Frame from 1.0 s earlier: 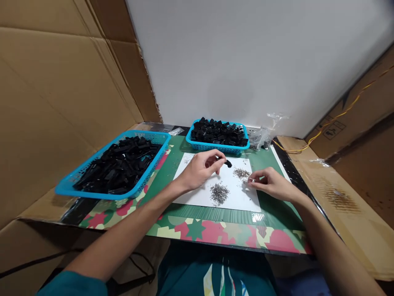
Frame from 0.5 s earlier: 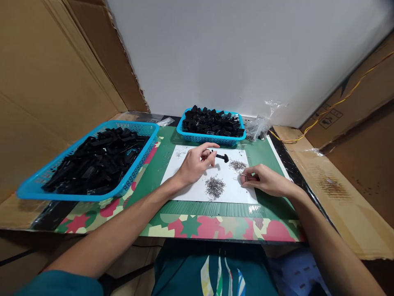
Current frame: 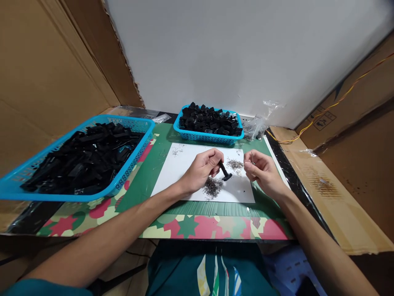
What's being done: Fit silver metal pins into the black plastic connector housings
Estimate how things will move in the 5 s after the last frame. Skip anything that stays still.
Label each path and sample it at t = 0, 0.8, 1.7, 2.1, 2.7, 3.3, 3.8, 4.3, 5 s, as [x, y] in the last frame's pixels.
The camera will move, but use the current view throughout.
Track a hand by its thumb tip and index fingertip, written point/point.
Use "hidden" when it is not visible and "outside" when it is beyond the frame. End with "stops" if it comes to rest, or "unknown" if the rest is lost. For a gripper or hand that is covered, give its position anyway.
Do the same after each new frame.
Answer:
black plastic connector housing: [224, 170] [224, 173] [223, 161] [222, 155] [229, 174] [235, 182] stops
thin metal pick tool: hidden hidden [241, 161] hidden hidden [243, 179] hidden hidden [252, 168]
left hand: [225, 153]/[223, 163] [239, 175]/[235, 179] [234, 173]/[234, 148] [232, 164]/[232, 154] [238, 179]/[242, 176] [235, 188]/[231, 188] [237, 190]/[229, 191] stops
right hand: [244, 163]/[246, 165] [233, 176]/[236, 179] [243, 161]/[244, 164] [248, 157]/[247, 158] [251, 164]/[255, 170] [243, 180]/[246, 184] [242, 182]/[244, 185] [240, 181]/[244, 188] [257, 171]/[249, 170]

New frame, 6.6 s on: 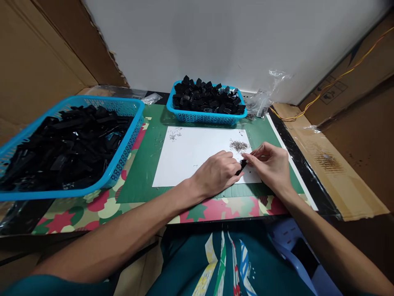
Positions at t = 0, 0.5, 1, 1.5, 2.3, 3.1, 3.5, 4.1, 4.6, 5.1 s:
black plastic connector housing: [242, 165] [229, 141] [213, 128] [215, 123] [216, 130] [217, 138] stops
thin metal pick tool: [251, 149] [254, 146] [228, 161] [227, 161] [223, 163] [228, 163] [230, 161] [227, 160] [229, 158] [231, 157]
left hand: [243, 173]/[233, 175] [230, 144]/[233, 138] [215, 129]/[216, 127] [218, 132]/[218, 132] [220, 139]/[222, 140] [216, 145]/[222, 144] [217, 146]/[223, 145] stops
right hand: [243, 153]/[254, 160] [257, 144]/[251, 148] [227, 167]/[227, 169] [230, 164]/[228, 169] [229, 162]/[224, 166] [228, 166]/[227, 167] [229, 162]/[229, 165] [231, 158]/[227, 161] [236, 159]/[229, 164] [230, 159]/[228, 161]

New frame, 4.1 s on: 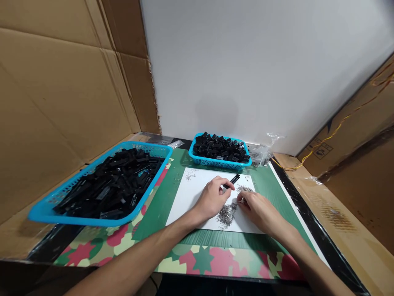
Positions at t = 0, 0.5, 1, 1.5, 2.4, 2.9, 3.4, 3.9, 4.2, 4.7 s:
black plastic connector housing: [232, 182] [233, 182] [233, 181] [233, 183] [240, 190] [242, 184] [245, 188] [243, 197] [242, 186] [243, 183]
thin metal pick tool: [239, 202] [241, 201] [243, 200] [245, 198] [249, 194] [251, 192] hidden hidden hidden [251, 196]
left hand: [229, 189]/[234, 190] [230, 190]/[236, 190] [229, 190]/[235, 189] [230, 191]/[236, 192] [244, 195]/[241, 197] [244, 195]/[244, 194] [244, 195]/[242, 198] [241, 199]/[241, 209] [242, 195]/[243, 197] [244, 192]/[243, 194]
right hand: [243, 201]/[239, 204] [248, 203]/[241, 207] [242, 202]/[240, 204] [240, 196]/[239, 199] [248, 191]/[246, 194] [251, 190]/[249, 194] [250, 191]/[246, 197] stops

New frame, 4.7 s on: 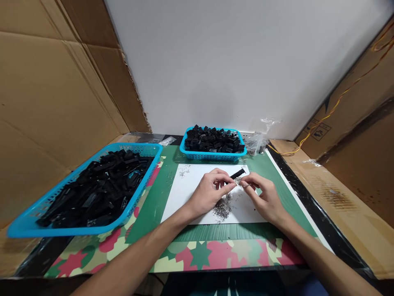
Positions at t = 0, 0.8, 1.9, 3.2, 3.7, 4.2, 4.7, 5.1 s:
black plastic connector housing: [236, 175] [239, 171] [242, 175] [257, 194] [252, 201] [252, 203] [246, 204] [245, 206]
thin metal pick tool: [246, 187] [250, 179] [249, 208] [270, 212] [265, 196] [264, 177] [253, 185] [251, 189]
left hand: [238, 184]/[237, 186] [238, 180]/[239, 175] [244, 190]/[237, 180] [252, 195]/[253, 196] [248, 206]/[248, 202] [246, 208]/[247, 206] [245, 208]/[244, 211] [245, 210]/[242, 215]
right hand: [242, 183]/[241, 188] [246, 177]/[246, 181] [245, 191]/[241, 192] [260, 197]/[257, 200] [260, 200]/[255, 196] [256, 181]/[255, 180] [244, 191]/[247, 193] [245, 195]/[249, 202]

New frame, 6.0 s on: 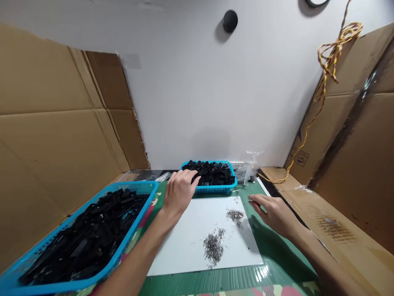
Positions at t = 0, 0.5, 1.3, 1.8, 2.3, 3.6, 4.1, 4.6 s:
black plastic connector housing: hidden hidden hidden hidden [149, 210] [232, 221] [237, 226] [242, 239]
thin metal pick tool: [252, 202] [253, 203] [242, 226] [241, 223] [242, 226] [241, 222] [252, 222] [253, 234]
left hand: [198, 177]/[198, 174] [201, 175]/[203, 172] [131, 217]/[116, 220] [117, 225]/[109, 227] [150, 197]/[149, 203] [238, 226]/[237, 226] [240, 233]/[241, 226] [248, 254]/[245, 247]
right hand: [252, 202]/[247, 204] [253, 204]/[247, 206] [238, 232]/[239, 234] [241, 224]/[244, 230] [241, 226]/[242, 228] [239, 225]/[240, 222] [250, 220]/[254, 223] [253, 239]/[254, 243]

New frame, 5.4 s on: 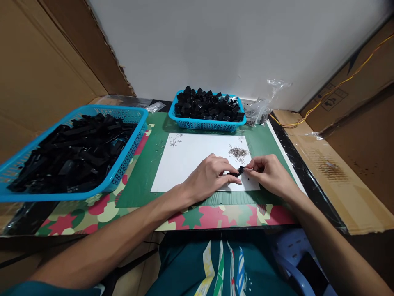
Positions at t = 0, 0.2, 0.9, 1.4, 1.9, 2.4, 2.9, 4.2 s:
black plastic connector housing: [238, 172] [239, 171] [238, 170] [237, 171] [229, 145] [220, 137] [234, 149] [229, 139]
thin metal pick tool: [248, 169] [249, 169] [250, 164] [249, 164] [249, 159] [250, 152] [250, 144] [238, 154]
left hand: [243, 181]/[240, 178] [243, 181]/[240, 177] [239, 180]/[236, 176] [240, 175]/[239, 176] [226, 139]/[224, 144] [221, 140]/[219, 142] [239, 157]/[235, 160] [225, 146]/[231, 151]
right hand: [246, 170]/[247, 176] [249, 172]/[245, 172] [250, 159]/[250, 163] [248, 159]/[250, 165] [254, 149]/[250, 158] [233, 168]/[232, 170] [235, 156]/[239, 158] [234, 154]/[230, 155]

